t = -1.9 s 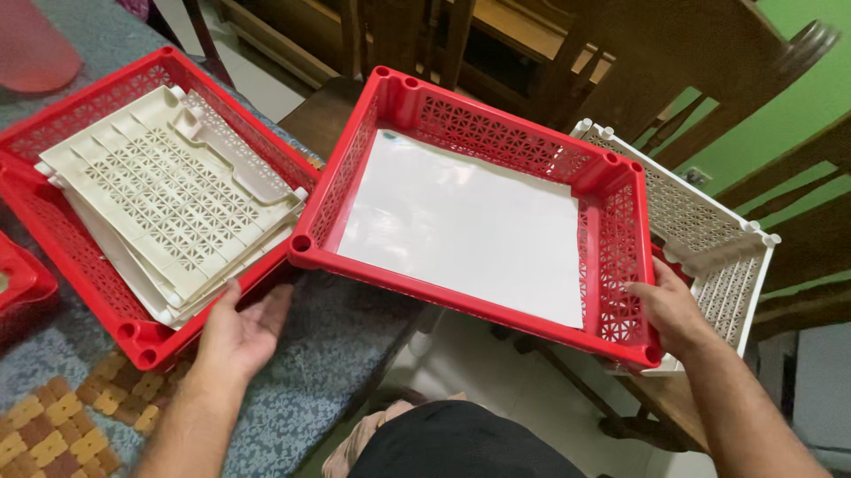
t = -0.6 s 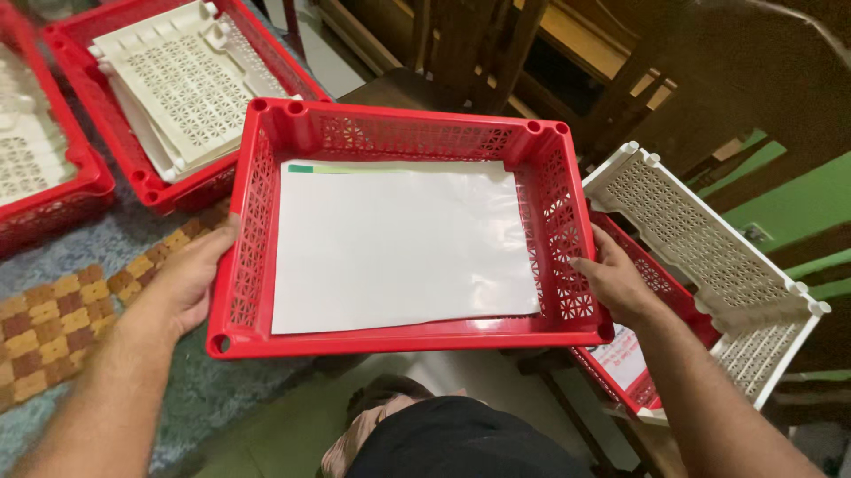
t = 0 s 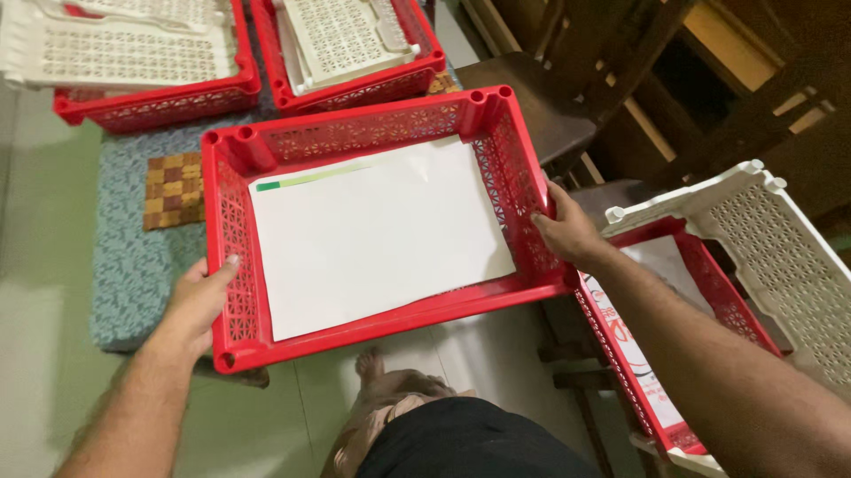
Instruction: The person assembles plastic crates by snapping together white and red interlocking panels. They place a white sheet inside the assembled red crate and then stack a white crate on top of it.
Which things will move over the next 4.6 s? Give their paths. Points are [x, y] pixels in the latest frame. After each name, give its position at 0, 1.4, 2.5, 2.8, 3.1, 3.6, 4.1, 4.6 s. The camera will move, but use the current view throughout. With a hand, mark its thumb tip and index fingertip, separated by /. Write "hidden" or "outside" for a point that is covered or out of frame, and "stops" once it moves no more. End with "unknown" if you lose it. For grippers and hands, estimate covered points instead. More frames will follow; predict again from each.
red plastic tray lined with a white sheet: [386, 228] [236, 232] [231, 225] [231, 225] [231, 225] [231, 225] hidden hidden
red crate with white side panels: [705, 319] [705, 319] [705, 319] [705, 319] [705, 319] [705, 319] [705, 319] [806, 331]
left hand: [235, 258]/[244, 255] [92, 284]/[98, 294] [264, 235]/[221, 207] [339, 227]/[305, 192] [418, 229]/[390, 191] [544, 279]/[521, 239] [621, 301]/[595, 264] [632, 258]/[603, 219]
right hand: [530, 214]/[534, 181] [381, 184]/[386, 156] [421, 215]/[442, 197] [464, 240]/[485, 226] [535, 267]/[553, 252] [646, 361]/[660, 354] outside [833, 475]/outside

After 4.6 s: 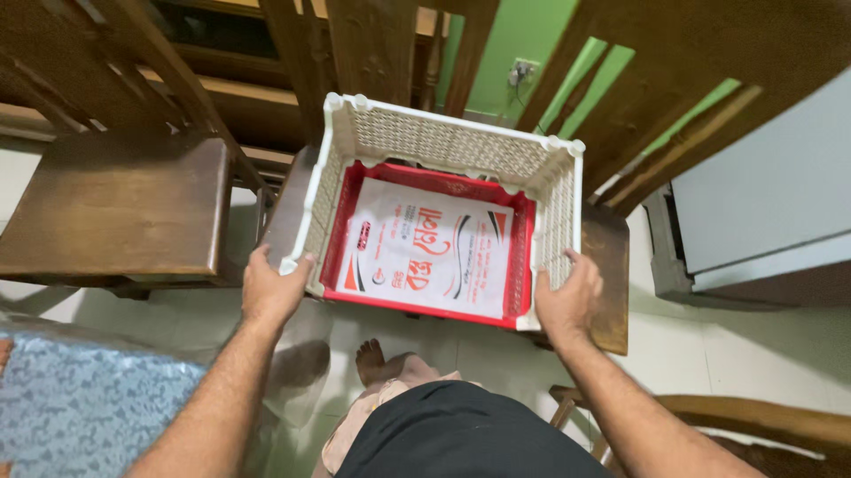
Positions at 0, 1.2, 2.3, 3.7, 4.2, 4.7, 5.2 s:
red crate with white side panels: [436, 226] [420, 209] [430, 180] [436, 197] [430, 197] [425, 188] [426, 175]
left hand: [310, 260]/[260, 247] [311, 258]/[308, 254] [361, 245]/[346, 235] [371, 267]/[367, 276] [366, 251]/[360, 273] [381, 260]/[367, 272] [380, 306]/[360, 313]
right hand: [543, 274]/[568, 253] [333, 255]/[310, 246] [356, 174]/[328, 188] [348, 211]/[315, 215] [308, 190]/[335, 221] [331, 231]/[334, 244] [328, 234]/[331, 244]

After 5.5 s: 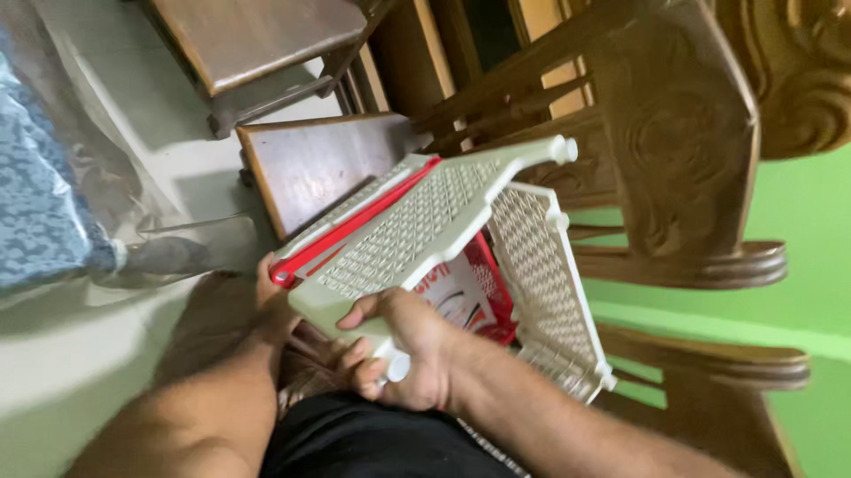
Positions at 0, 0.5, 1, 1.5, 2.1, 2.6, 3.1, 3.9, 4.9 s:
red crate with white side panels: [445, 292] [458, 316] [467, 346] [477, 380] [477, 380] [475, 376] outside [490, 441] [446, 371]
white bag with red print: [449, 292] [449, 292] [449, 292] [449, 292] [449, 292] [449, 292] [449, 292] [449, 292] [394, 355]
left hand: [300, 276]/[278, 255] [322, 302]/[292, 265] [359, 227]/[361, 245] [469, 362]/[488, 298] outside outside/[470, 470] outside outside [318, 320]/[306, 269]
right hand: [346, 323]/[336, 334] [353, 314]/[334, 329] [306, 312]/[290, 342] [473, 416]/[458, 409] outside [415, 470]/[437, 451] outside outside outside

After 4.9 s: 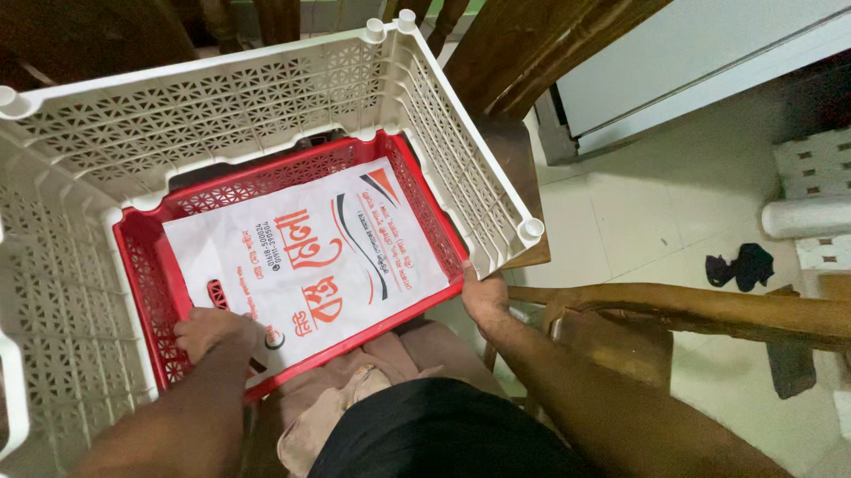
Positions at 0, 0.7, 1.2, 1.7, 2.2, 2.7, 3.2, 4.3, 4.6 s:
red crate with white side panels: [279, 239] [262, 249] [267, 248] [234, 259] [293, 254] [308, 254] [300, 251] [308, 263] [250, 261]
white bag with red print: [308, 259] [326, 258] [325, 261] [331, 293] stops
left hand: [252, 319]/[195, 319] [377, 268]/[371, 238] [294, 306]/[269, 318] [345, 231]/[325, 208] [474, 287]/[477, 274] [445, 263]/[441, 257] [438, 277]/[441, 265] [423, 150]/[432, 141] [466, 178]/[407, 160]
right hand: [462, 262]/[472, 261] [452, 263]/[465, 268] [454, 266]/[467, 266] [425, 266]/[440, 282] [421, 271]/[427, 253] [432, 284]/[451, 262] [425, 285]/[445, 258] [423, 240]/[449, 234] [425, 229]/[448, 225]

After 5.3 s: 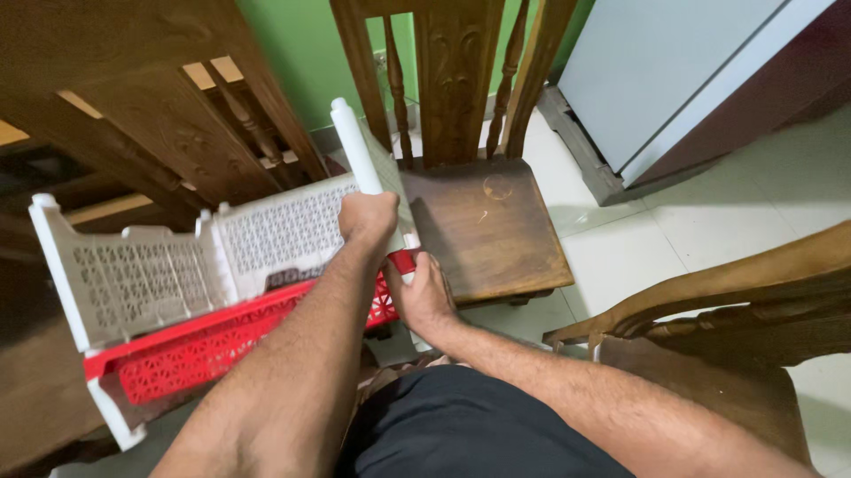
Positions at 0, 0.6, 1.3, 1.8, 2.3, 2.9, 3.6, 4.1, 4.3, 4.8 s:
red crate with white side panels: [253, 299] [270, 322] [263, 311] [272, 320] [280, 318] [286, 346] [301, 299] [343, 286] [346, 277] [353, 275]
left hand: [389, 200]/[375, 207] [402, 190]/[387, 195] [432, 196]/[421, 209] [414, 206]/[412, 224] [336, 232]/[323, 228] [180, 414]/[146, 431] [181, 380]/[160, 370] [252, 391]/[241, 399] [271, 395]/[278, 394] [202, 346]/[211, 344]
right hand: [386, 264]/[410, 259] [419, 280]/[438, 275] [414, 278]/[426, 256] [413, 256]/[424, 246] [407, 248]/[424, 225] [408, 257]/[418, 240] [452, 262]/[463, 245] [471, 316]/[489, 313] [470, 301]/[474, 301] [386, 282]/[390, 289]

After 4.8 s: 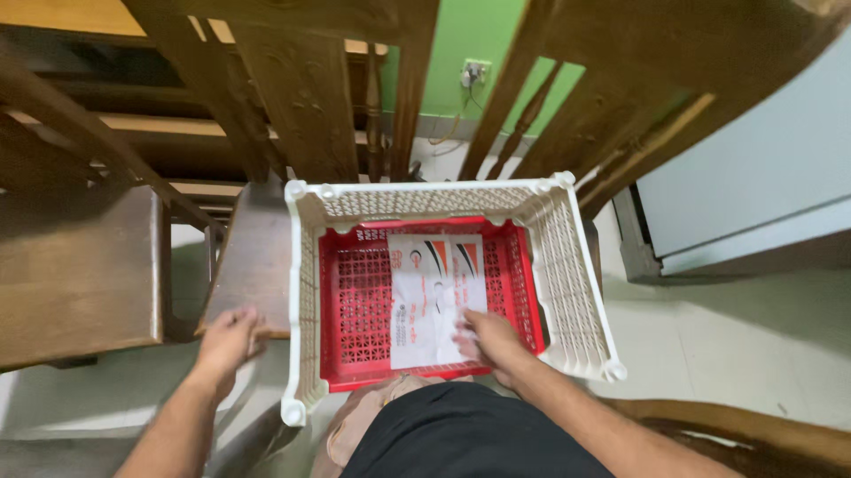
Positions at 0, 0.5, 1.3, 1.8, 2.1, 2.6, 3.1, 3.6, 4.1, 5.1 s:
red crate with white side panels: [432, 292] [411, 278] [411, 284] [411, 284] [413, 277] [415, 274] [413, 272] [421, 272] [414, 266] [407, 263]
long white lattice panel: [432, 203] [414, 188] [427, 197] [425, 199] [417, 185] [385, 195] [379, 183] [377, 197] [380, 187] [388, 185]
left hand: [255, 312]/[258, 310] [306, 208]/[304, 182] [297, 200]/[292, 194] [304, 205]/[278, 168] [358, 177]/[362, 159] [487, 177]/[491, 173] [465, 174]/[471, 176] [465, 198]/[469, 195] [459, 186]/[462, 185] [463, 220]/[471, 216]
right hand: [468, 312]/[461, 317] [335, 196]/[330, 179] [358, 204]/[343, 204] [370, 213]/[363, 202] [501, 189]/[502, 175] [532, 185]/[539, 165] [531, 183]/[534, 163] [524, 188]/[532, 164] [525, 191]/[534, 166] [531, 189]/[543, 162]

